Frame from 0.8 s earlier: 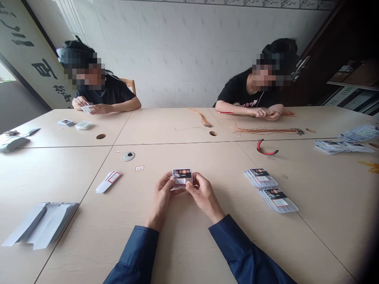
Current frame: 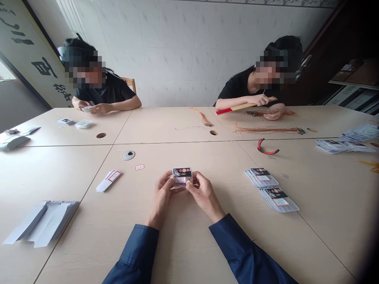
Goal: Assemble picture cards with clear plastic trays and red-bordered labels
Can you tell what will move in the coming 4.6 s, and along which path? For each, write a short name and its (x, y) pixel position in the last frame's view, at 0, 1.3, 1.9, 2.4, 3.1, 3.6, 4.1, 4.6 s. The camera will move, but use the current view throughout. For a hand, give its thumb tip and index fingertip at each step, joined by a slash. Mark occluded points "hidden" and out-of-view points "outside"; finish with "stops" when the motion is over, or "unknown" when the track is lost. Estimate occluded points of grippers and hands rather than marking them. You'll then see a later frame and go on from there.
left hand: (177, 175)/(181, 172) (176, 175)/(181, 172) (176, 175)/(181, 172) (176, 175)/(181, 173) (177, 175)/(181, 172) (170, 174)/(172, 170) stops
right hand: (187, 182)/(186, 181) (187, 182)/(187, 182) (187, 183)/(186, 181) (187, 183)/(186, 181) (188, 183)/(186, 181) (193, 172)/(192, 174) stops

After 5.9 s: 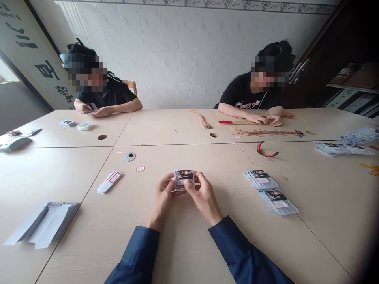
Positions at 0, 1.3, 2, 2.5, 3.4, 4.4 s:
left hand: (178, 177)/(182, 175) (179, 177)/(182, 175) (181, 180)/(181, 175) (185, 183)/(184, 175) stops

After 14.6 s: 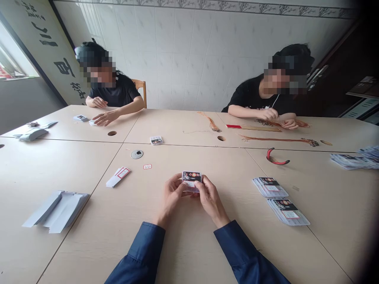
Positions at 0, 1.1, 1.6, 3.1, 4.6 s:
clear plastic tray with picture card: (191, 181) (195, 181) (214, 182) (290, 210) (282, 206)
right hand: (195, 179)/(191, 180) (203, 175)/(196, 180) (223, 180)/(215, 178) (284, 212)/(304, 202) (292, 223)/(288, 221)

